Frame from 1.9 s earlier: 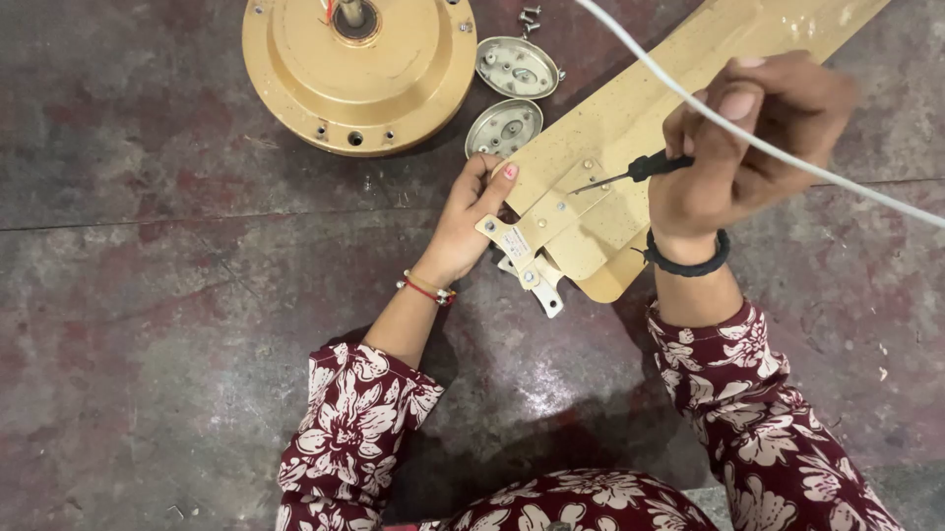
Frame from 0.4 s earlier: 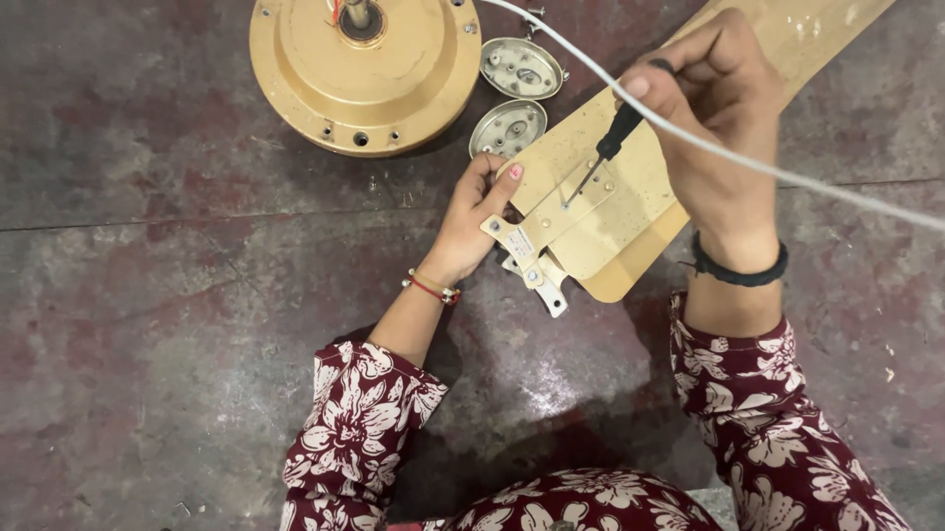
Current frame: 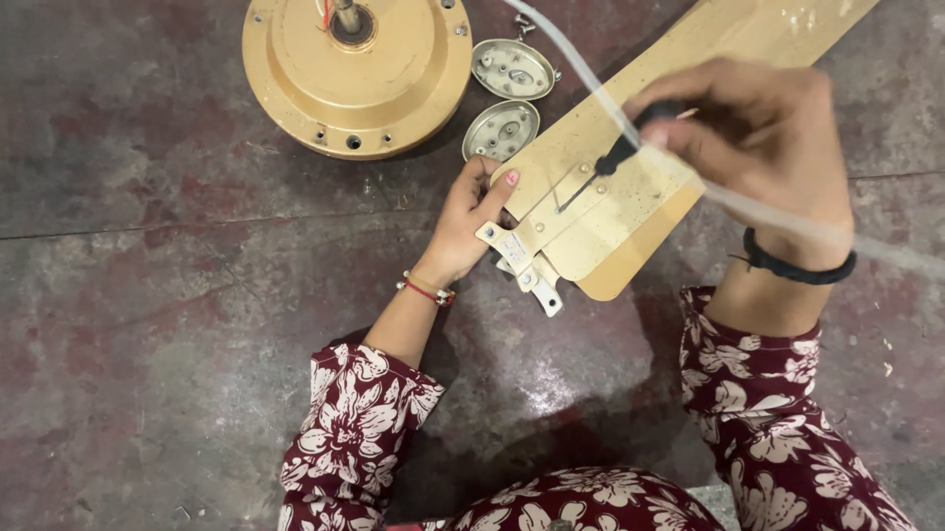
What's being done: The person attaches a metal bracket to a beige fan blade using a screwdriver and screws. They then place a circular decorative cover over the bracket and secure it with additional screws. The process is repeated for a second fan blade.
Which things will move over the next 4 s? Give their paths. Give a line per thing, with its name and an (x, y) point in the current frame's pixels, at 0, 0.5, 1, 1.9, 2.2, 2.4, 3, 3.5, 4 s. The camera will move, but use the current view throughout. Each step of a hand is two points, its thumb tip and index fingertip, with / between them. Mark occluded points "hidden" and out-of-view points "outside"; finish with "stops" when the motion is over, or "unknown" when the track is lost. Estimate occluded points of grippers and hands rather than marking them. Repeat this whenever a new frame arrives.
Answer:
black-handled screwdriver: (608, 162) (621, 153) (629, 167) (627, 166) (626, 175) (618, 170) (624, 184) (635, 174) (640, 175)
beige fan blade with bracket: (676, 114) (680, 113) (676, 113) (668, 119) (671, 118) (670, 116) (663, 131) stops
right hand: (646, 134)/(644, 101) (656, 114)/(673, 86) (666, 156)/(669, 136) (651, 128)/(630, 89) (648, 173)/(649, 129) (655, 178)/(639, 131) (634, 178)/(632, 153) (663, 175)/(662, 141) (647, 178)/(673, 144)

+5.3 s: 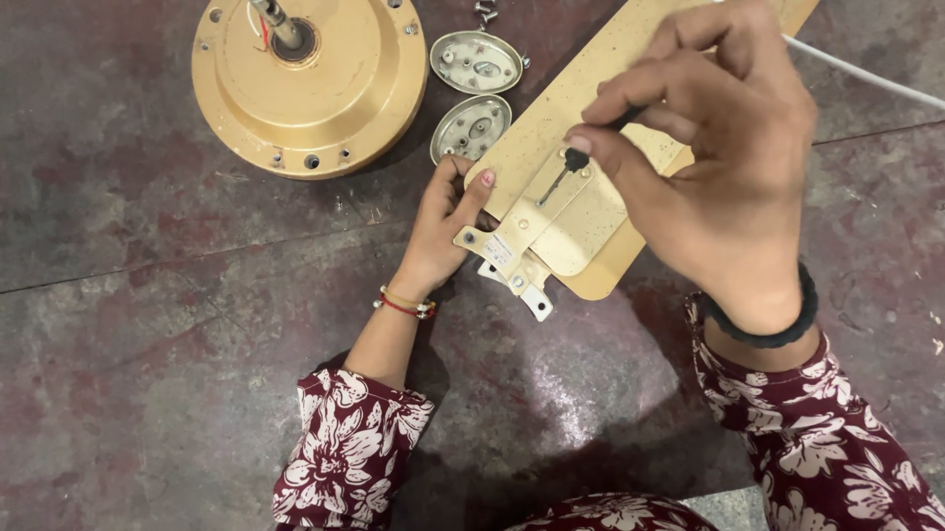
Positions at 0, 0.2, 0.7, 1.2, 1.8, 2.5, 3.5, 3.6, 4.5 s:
beige fan blade with bracket: (638, 109) (637, 109) (634, 112) (634, 113) (632, 112) (624, 118) (632, 109) (633, 108) (645, 90)
right hand: (586, 129)/(603, 101) (609, 135)/(609, 101) (592, 130)/(613, 90) (583, 134)/(571, 96) (591, 139)/(588, 93) (618, 143)/(620, 109) (593, 159)/(602, 125) (602, 145)/(607, 107) (655, 160)/(612, 133)

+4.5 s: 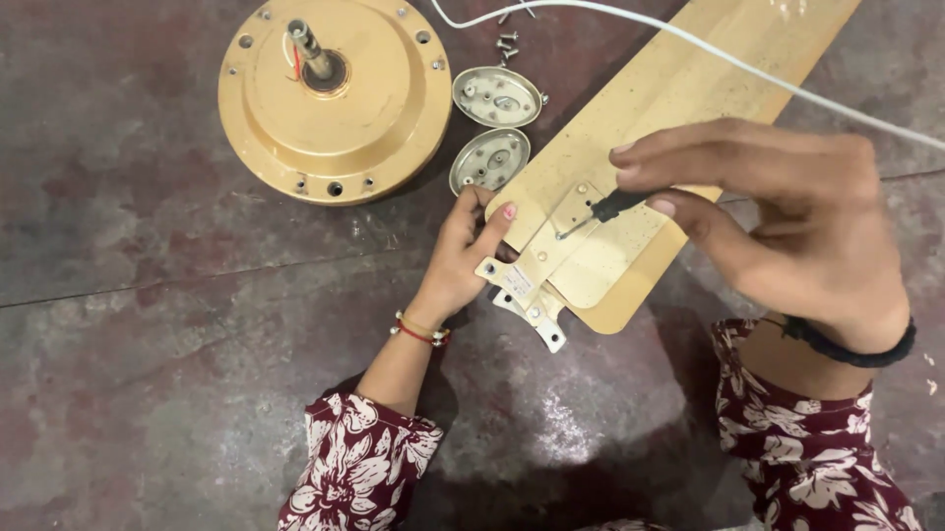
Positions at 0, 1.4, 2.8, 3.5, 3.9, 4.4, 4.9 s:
black-handled screwdriver: (608, 208) (633, 201) (628, 199) (622, 209) (627, 206) (613, 239) (645, 201)
right hand: (681, 206)/(642, 180) (712, 179)/(699, 146) (678, 185)/(678, 174) (664, 213)/(666, 191) (681, 199)/(674, 171) (673, 217)/(664, 185) (712, 174)/(718, 149)

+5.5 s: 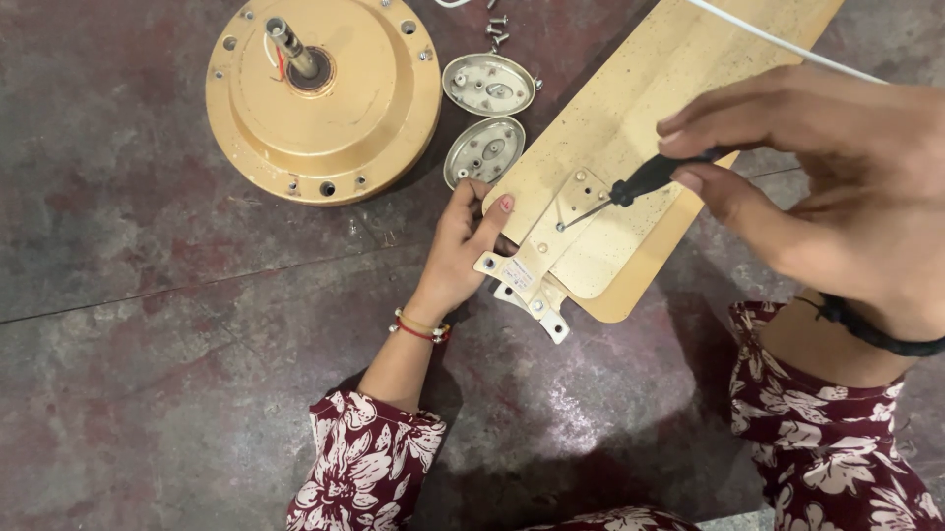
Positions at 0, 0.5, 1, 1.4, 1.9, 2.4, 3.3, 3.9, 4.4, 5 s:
black-handled screwdriver: (626, 192) (625, 198) (628, 202) (607, 179) (638, 205) (632, 208) (628, 218) (630, 188) (604, 209) (620, 205)
right hand: (694, 168)/(681, 136) (701, 192)/(695, 169) (668, 194)/(682, 170) (676, 180)/(695, 166) (704, 197)/(710, 190) (696, 200)/(703, 190) (690, 226)/(693, 221) (588, 208)/(577, 156) (575, 228)/(554, 221) (570, 239)/(577, 217)

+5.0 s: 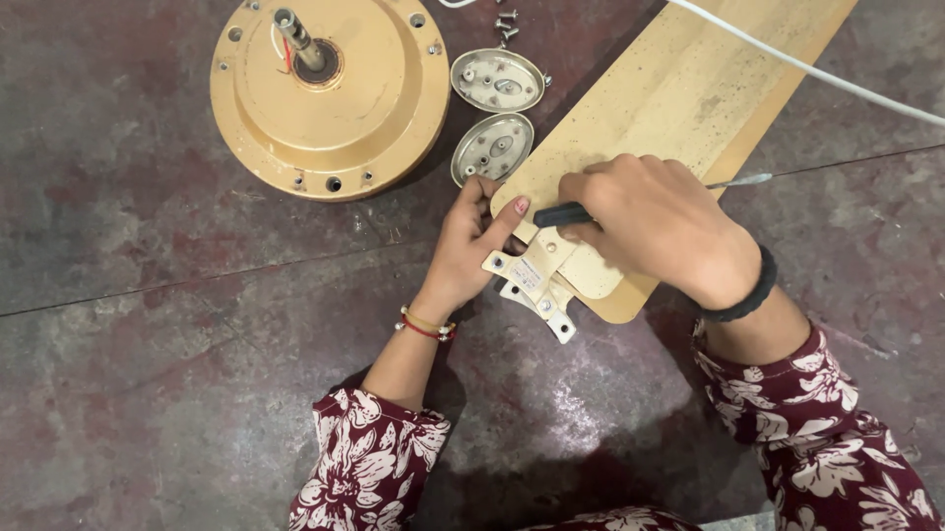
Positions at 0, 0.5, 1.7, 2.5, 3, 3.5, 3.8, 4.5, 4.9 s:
black-handled screwdriver: (628, 202) (620, 200) (623, 175) (610, 147) (770, 280) (792, 281) (742, 305) (600, 181) (606, 123)
beige fan blade with bracket: (664, 121) (666, 122) (669, 116) (681, 98) (751, 156) (750, 169) (728, 148) (730, 111) (730, 111)
oval maroon and gold cover: hidden hidden hidden hidden (564, 177) (559, 200) (549, 180) (527, 183) (551, 107)
left hand: (523, 203)/(510, 203) (524, 202)/(513, 202) (526, 201)/(517, 202) (521, 203)/(520, 176) (531, 214)/(543, 193) (532, 201)/(530, 183) (515, 193)/(515, 175) (504, 191)/(497, 174) (454, 104)/(447, 101)
right hand: (576, 236)/(584, 214) (567, 234)/(568, 213) (602, 193)/(582, 175) (546, 190)/(549, 126) (676, 298)/(712, 246) (697, 299)/(745, 242) (656, 304)/(690, 266) (556, 211)/(529, 137) (552, 147)/(565, 55)

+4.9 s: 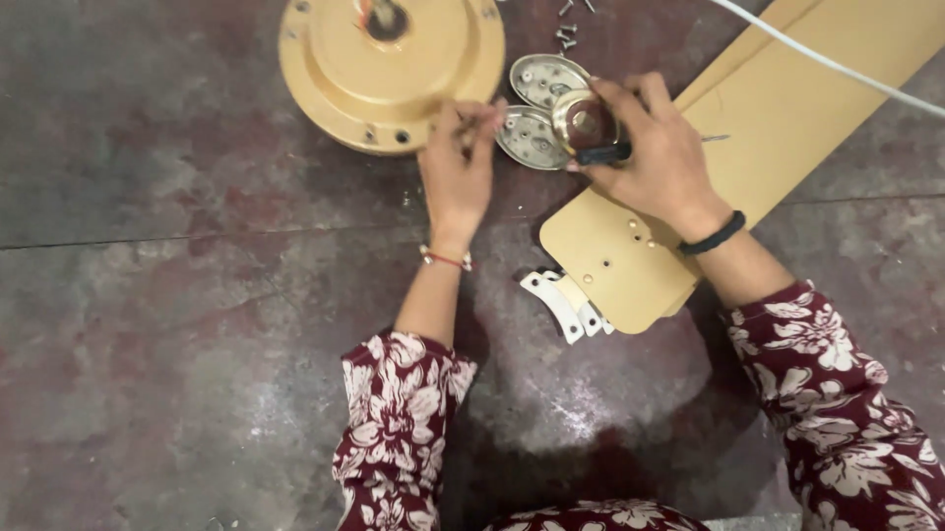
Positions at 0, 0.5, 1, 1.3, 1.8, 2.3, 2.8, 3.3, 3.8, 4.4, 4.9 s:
black-handled screwdriver: (631, 149) (632, 161) (624, 168) (612, 165) (627, 142) (685, 221) (678, 207) (672, 201) (689, 216) (669, 252) (669, 269)
beige fan blade with bracket: (746, 128) (746, 128) (746, 128) (746, 128) (748, 135) (727, 133) (722, 156) (725, 165) stops
oval maroon and gold cover: (533, 137) (531, 135) (488, 143) (495, 135) (490, 121) (478, 130) (478, 130) (485, 146) (523, 187) (625, 240) (627, 256)
oval maroon and gold cover: (586, 125) (589, 127) (561, 151) (552, 142) (564, 123) (565, 131) stops
left hand: (493, 120)/(486, 117) (513, 152)/(503, 137) (487, 131)/(475, 106) (537, 170)/(540, 125) (535, 140)/(540, 99) (518, 169)/(523, 141) (582, 254)/(562, 199) (503, 178)/(465, 139) (492, 186)/(504, 171) (575, 251)/(595, 225) (584, 271)/(599, 262)
right hand: (578, 168)/(599, 86) (565, 170)/(614, 102) (557, 179)/(562, 129) (572, 180)/(560, 121) (596, 135)/(596, 106) (640, 248)/(668, 179) (653, 181)/(664, 179) (654, 192)/(655, 182) (648, 194)/(667, 177) (617, 278)/(607, 214) (627, 308)/(598, 224)

